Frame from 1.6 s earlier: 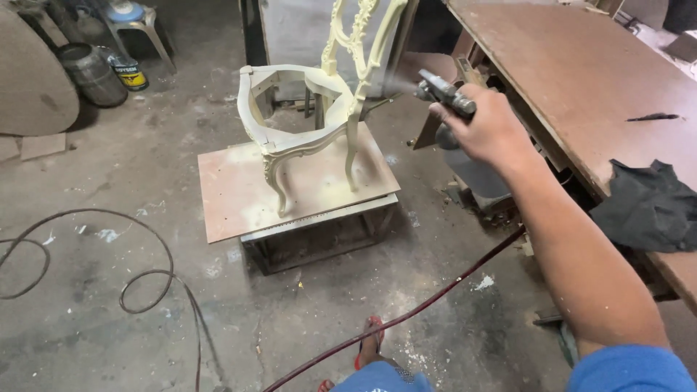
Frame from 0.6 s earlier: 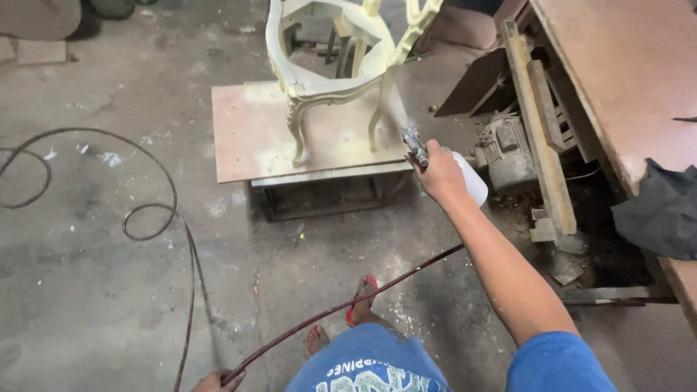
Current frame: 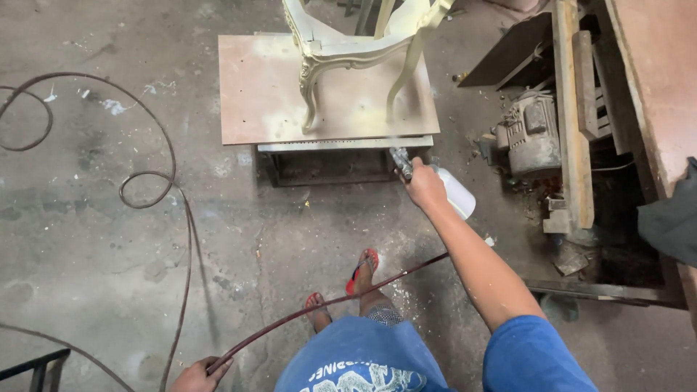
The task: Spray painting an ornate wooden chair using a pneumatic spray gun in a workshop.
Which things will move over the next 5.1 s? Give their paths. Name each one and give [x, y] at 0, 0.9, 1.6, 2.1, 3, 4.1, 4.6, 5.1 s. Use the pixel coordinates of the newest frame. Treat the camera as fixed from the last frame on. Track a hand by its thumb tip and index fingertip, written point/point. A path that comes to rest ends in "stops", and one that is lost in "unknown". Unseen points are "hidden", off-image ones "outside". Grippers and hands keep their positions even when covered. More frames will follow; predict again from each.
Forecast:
metal spray gun with paint cup: [429, 182] [454, 168] [400, 192] [448, 183] [433, 186] [356, 199] [407, 149] [421, 138]
dark red air hose: [332, 302] [318, 265] [290, 292] [279, 275] [283, 280] [231, 300] [287, 283] [372, 287]
left hand: [234, 357]/[225, 365] [210, 339]/[205, 344] [190, 361]/[179, 361] [180, 351]/[173, 358] [182, 357]/[176, 364] outside [212, 379]/[202, 381] [312, 350]/[289, 348]
right hand: [398, 171]/[414, 173] [464, 145]/[463, 161] [404, 175]/[404, 185] [454, 162]/[448, 171] [434, 168]/[432, 179] [368, 183]/[365, 207] [431, 132]/[408, 136] [418, 112]/[421, 128]

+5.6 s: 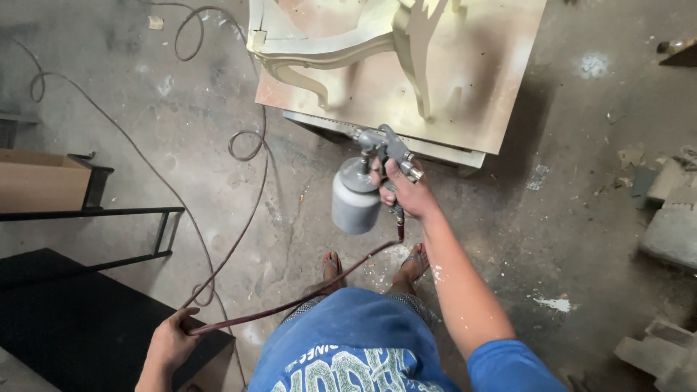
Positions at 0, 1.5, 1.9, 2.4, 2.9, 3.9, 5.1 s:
metal spray gun with paint cup: [368, 174] [464, 245] [548, 290] [632, 222] [685, 66] outside outside
dark red air hose: [307, 297] [333, 288] [344, 271] [431, 298] [471, 254] [542, 213] [524, 214]
left hand: [206, 330]/[200, 315] [240, 293]/[233, 276] [259, 305]/[250, 291] [334, 322]/[319, 306] [365, 302]/[349, 287] [486, 265]/[459, 258] [475, 280]/[450, 272]
right hand: [387, 161]/[372, 172] [506, 250]/[479, 249] outside/[573, 312] [667, 208]/[630, 223] outside/[685, 56] outside outside

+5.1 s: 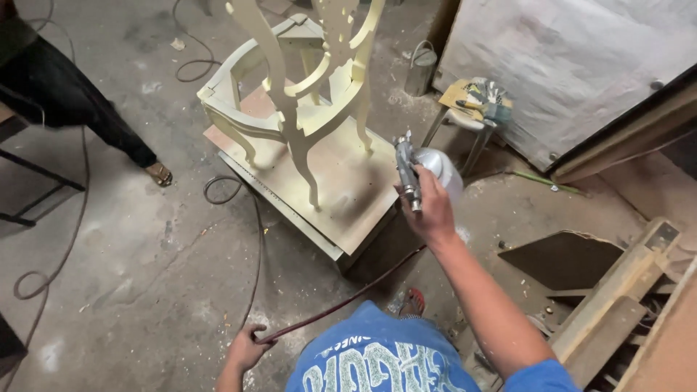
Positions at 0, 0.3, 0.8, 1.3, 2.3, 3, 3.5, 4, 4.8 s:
metal spray gun with paint cup: [421, 174] [402, 188] [434, 162] [439, 129] [454, 43] [451, 80] [407, 100] [398, 134] [405, 126]
dark red air hose: [343, 303] [340, 309] [391, 288] [395, 292] [467, 208] [455, 233] [416, 293] [417, 316] [406, 317]
left hand: [279, 341]/[266, 328] [276, 345]/[264, 333] [302, 337]/[288, 325] [321, 342]/[310, 331] [364, 296]/[344, 295] [332, 306]/[317, 293] [290, 313]/[287, 298] [283, 314]/[279, 295] [278, 301]/[276, 283]
right hand: [396, 186]/[411, 167] [380, 200]/[393, 183] [442, 161]/[433, 166] [466, 109]/[438, 106] [450, 32]/[460, 49] [453, 76]/[443, 89] [391, 96]/[405, 102] [375, 108]/[396, 127] [372, 120]/[400, 131]

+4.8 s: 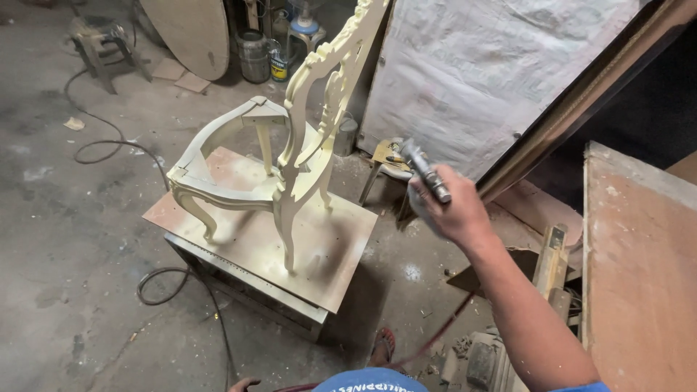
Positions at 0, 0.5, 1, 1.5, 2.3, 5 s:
metal spray gun with paint cup: [427, 185] [445, 177] [436, 209] [427, 198] [466, 128] [521, 136]
dark red air hose: [408, 360] [407, 369] [388, 358] [387, 356] [414, 289] hidden
left hand: [274, 387]/[265, 367] outside/[258, 376] [276, 388]/[257, 367] outside/[263, 377] [315, 387]/[299, 372] unknown
right hand: [402, 183]/[420, 189] [432, 145]/[439, 164] [419, 205]/[431, 215] [406, 193]/[411, 210] [482, 131]/[474, 139] [554, 148]/[534, 156]

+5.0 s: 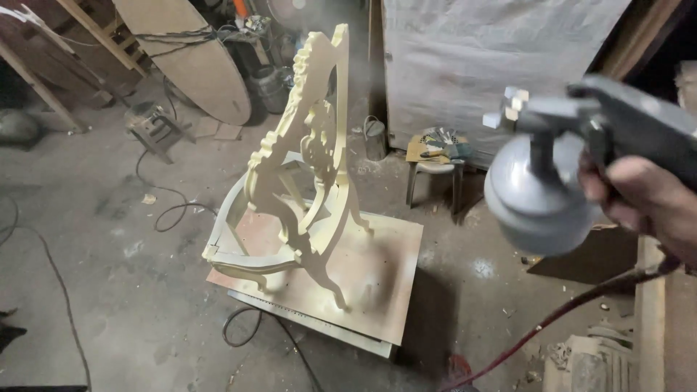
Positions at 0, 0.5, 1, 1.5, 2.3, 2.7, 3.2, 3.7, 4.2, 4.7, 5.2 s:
metal spray gun with paint cup: [561, 152] [531, 149] [505, 150] [481, 167] [490, 173] [495, 133] [490, 132] [446, 218] [453, 267] [362, 362] [231, 378]
dark red air hose: hidden hidden [483, 321] [484, 334] [455, 354] [471, 302] [492, 301] [445, 358] [413, 385] outside outside
right hand: [614, 165]/[587, 172] [539, 205]/[515, 165] [525, 194]/[504, 156] [504, 191]/[479, 171] [509, 193]/[487, 175] [536, 147]/[501, 129] [506, 144]/[499, 131] [443, 222]/[444, 218] [444, 273]/[444, 270] [360, 351]/[375, 357] [225, 381]/[230, 369]

